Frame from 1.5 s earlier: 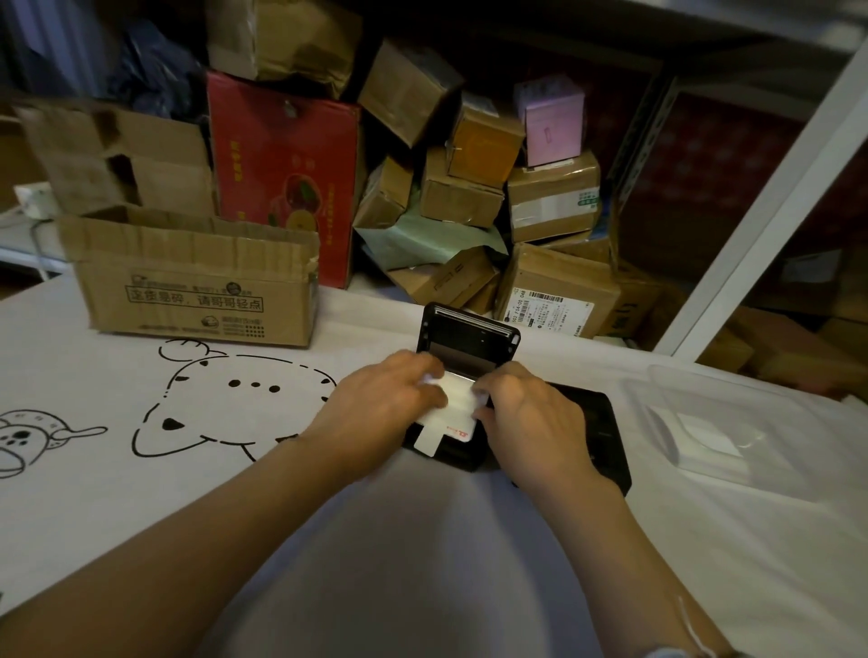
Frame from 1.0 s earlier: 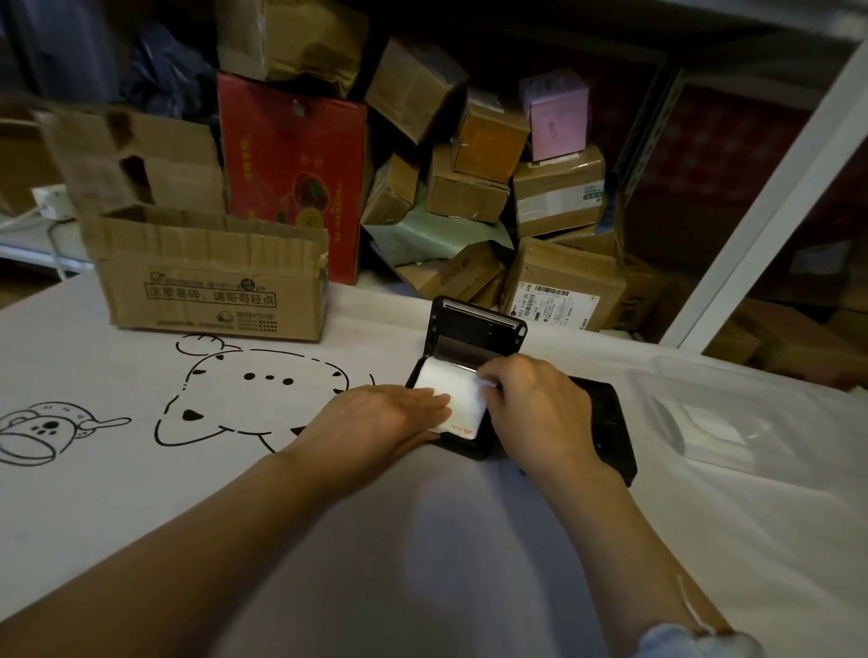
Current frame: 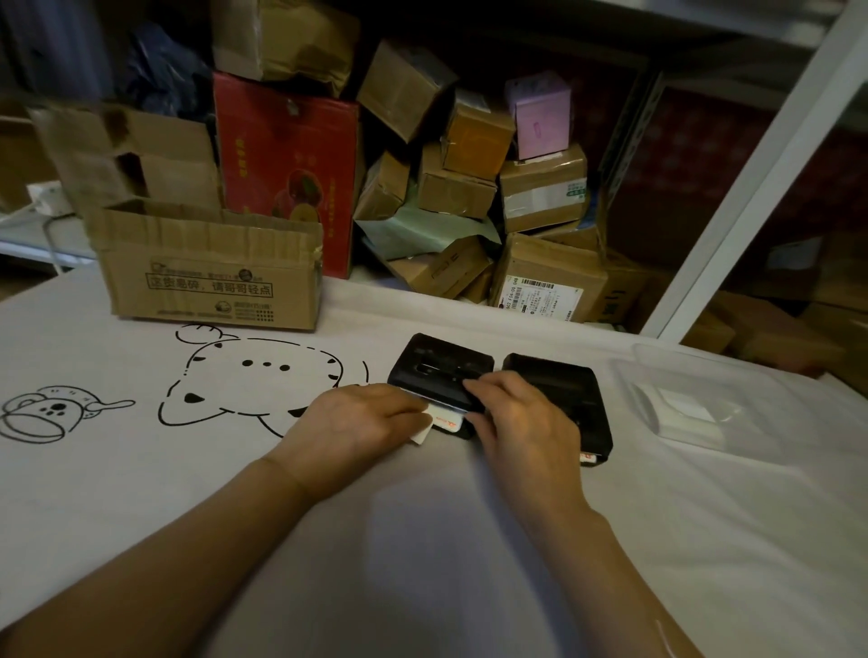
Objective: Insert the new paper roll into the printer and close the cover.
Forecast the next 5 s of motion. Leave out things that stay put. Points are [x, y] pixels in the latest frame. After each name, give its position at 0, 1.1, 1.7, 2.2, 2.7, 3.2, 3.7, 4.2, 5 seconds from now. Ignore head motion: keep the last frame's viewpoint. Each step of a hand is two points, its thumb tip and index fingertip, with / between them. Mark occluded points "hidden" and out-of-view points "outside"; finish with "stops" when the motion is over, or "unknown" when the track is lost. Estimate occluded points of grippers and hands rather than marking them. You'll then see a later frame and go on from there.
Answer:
small black portable printer: [441, 377] [445, 378] [436, 373] [441, 382] [442, 383] [441, 382] [441, 382] [421, 356] [445, 359]
white paper roll with tab: [439, 419] [439, 416] [424, 403] [439, 422] [439, 424] [439, 425] [441, 421] [408, 399] [443, 402]
left hand: [407, 437]/[427, 420] [410, 365]/[405, 360] [405, 351]/[406, 364] [408, 365]/[410, 373] [411, 368]/[406, 375] [410, 370]/[395, 370] [421, 354]/[401, 380] [404, 345]/[402, 348] [431, 337]/[429, 351]
right hand: [469, 429]/[467, 392] [504, 413]/[496, 406] [465, 373]/[471, 394] [493, 386]/[481, 365] [499, 401]/[475, 366] [494, 416]/[472, 371] [486, 393]/[483, 381] [465, 332]/[467, 341] [464, 335]/[462, 349]

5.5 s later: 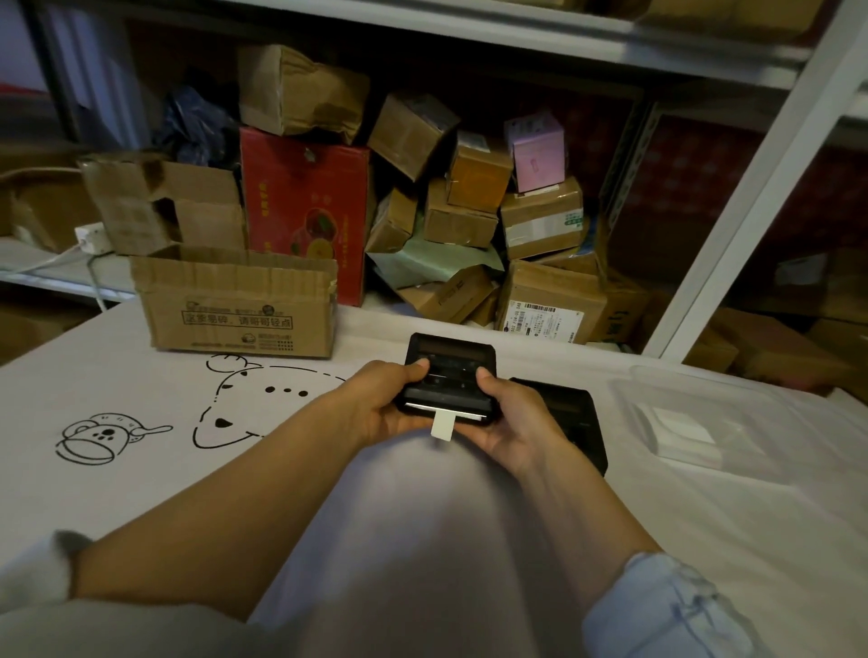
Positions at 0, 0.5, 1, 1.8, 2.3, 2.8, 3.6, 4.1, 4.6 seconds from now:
small black portable printer: [449, 379] [444, 400] [430, 402] stops
larger black portable printer: [567, 421] [567, 421] [551, 428] [579, 425] [559, 415] stops
white paper roll with tab: [445, 417] [441, 436] [439, 437] stops
white printer paper with torn edge: [574, 478] [574, 478] [574, 478] [591, 477] [578, 458] [578, 462] [574, 467] [569, 466] [566, 469]
left hand: [430, 369]/[430, 377] [416, 383]/[410, 398] [483, 374]/[482, 347] [554, 393]/[537, 386] [536, 394]/[541, 402] [545, 404]/[545, 403] [548, 419]/[543, 404] [547, 404]/[543, 407] [546, 403]/[532, 407]
right hand: [468, 375]/[467, 375] [471, 407]/[465, 401] [597, 395]/[605, 393] [599, 403]/[585, 420] [585, 388]/[567, 411] [584, 403]/[572, 413] [573, 429]/[562, 419] [592, 412]/[574, 415] [582, 407]/[582, 422]

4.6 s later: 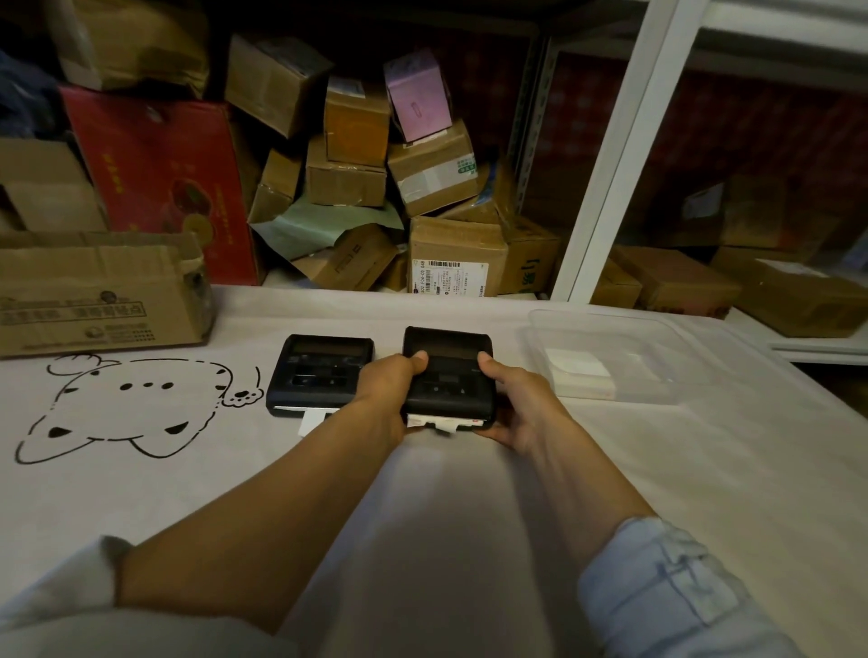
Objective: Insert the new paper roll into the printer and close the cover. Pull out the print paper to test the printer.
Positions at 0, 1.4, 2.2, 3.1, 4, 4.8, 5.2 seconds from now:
small black portable printer: [320, 373] [324, 374] [279, 367] stops
left hand: [431, 359]/[424, 365] [380, 398]/[362, 330] [404, 356]/[404, 297] [409, 406]/[477, 357] stops
right hand: [471, 358]/[474, 373] [383, 399]/[453, 330] [491, 335]/[509, 310] [440, 409]/[435, 421] [453, 419]/[438, 431] [444, 418]/[444, 428] [445, 422]/[448, 422]

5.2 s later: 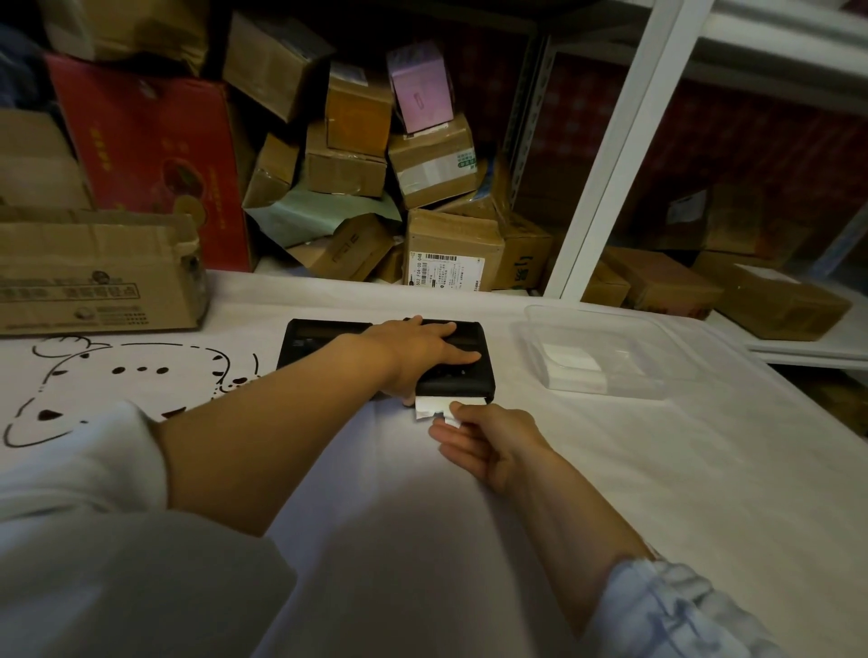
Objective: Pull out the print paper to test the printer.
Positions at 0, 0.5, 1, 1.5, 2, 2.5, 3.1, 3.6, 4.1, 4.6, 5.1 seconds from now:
small black portable printer: [315, 341] [315, 341] [315, 341] [315, 341] [257, 355] [270, 355] [282, 360] [288, 358] [294, 357] [297, 358] [306, 357]
white paper roll with tab: hidden hidden hidden [322, 398] [320, 397] [309, 397] [307, 402] [303, 399] [301, 400] [285, 400] [282, 398]
left hand: [410, 395]/[478, 348] [411, 395]/[477, 348] [414, 394]/[478, 348] [373, 356]/[419, 321] [287, 389]/[338, 332] [293, 382]/[341, 330] [293, 375]/[341, 327] [294, 375]/[342, 327] [294, 378]/[341, 329] [293, 378]/[340, 327] [310, 372]/[340, 325]
right hand: [447, 412]/[448, 412] [448, 410]/[452, 413] [444, 426]/[449, 427] [447, 396]/[439, 422] [320, 399]/[319, 405] [316, 400]/[311, 404] [314, 410]/[312, 421] [312, 408]/[308, 422] [316, 404]/[311, 413] stops

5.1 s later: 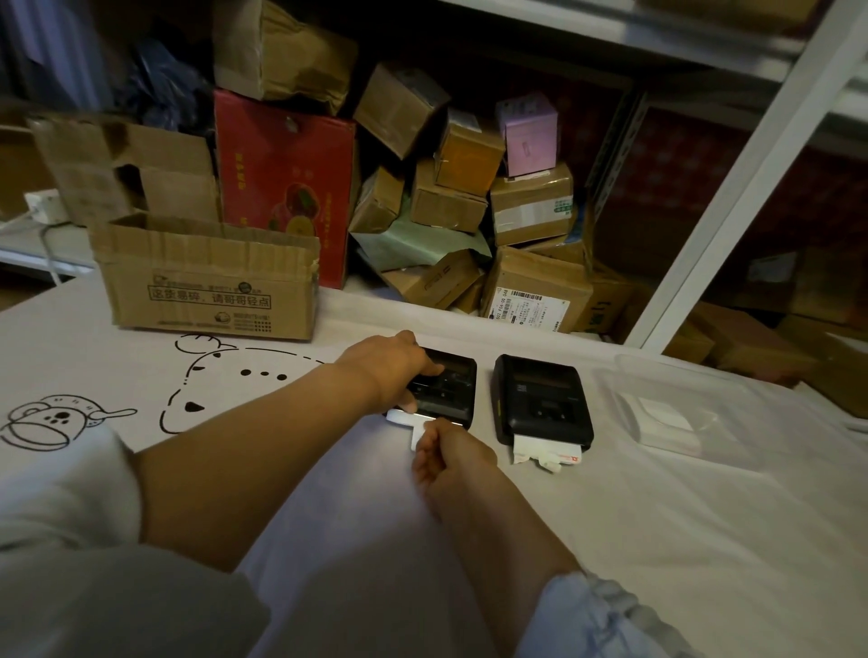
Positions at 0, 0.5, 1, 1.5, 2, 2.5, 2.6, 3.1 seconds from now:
white paper roll with tab: [418, 423] [428, 426] [460, 415] stops
white printer paper with torn edge: [547, 452] [547, 452] [547, 452] [547, 452] [547, 452] [547, 452] [547, 452] [568, 441]
left hand: [415, 396]/[444, 354] [420, 397]/[445, 354] [420, 396]/[445, 353] [428, 383]/[449, 345] [424, 385]/[443, 347] [423, 382]/[439, 344] [426, 376]/[437, 343] [494, 407]/[548, 375]
right hand: [423, 430]/[419, 435] [434, 437]/[421, 445] [501, 400]/[574, 364] [506, 400]/[566, 360] [500, 399]/[564, 356] [561, 405]/[578, 374] [560, 409]/[579, 375] [567, 423]/[581, 440]

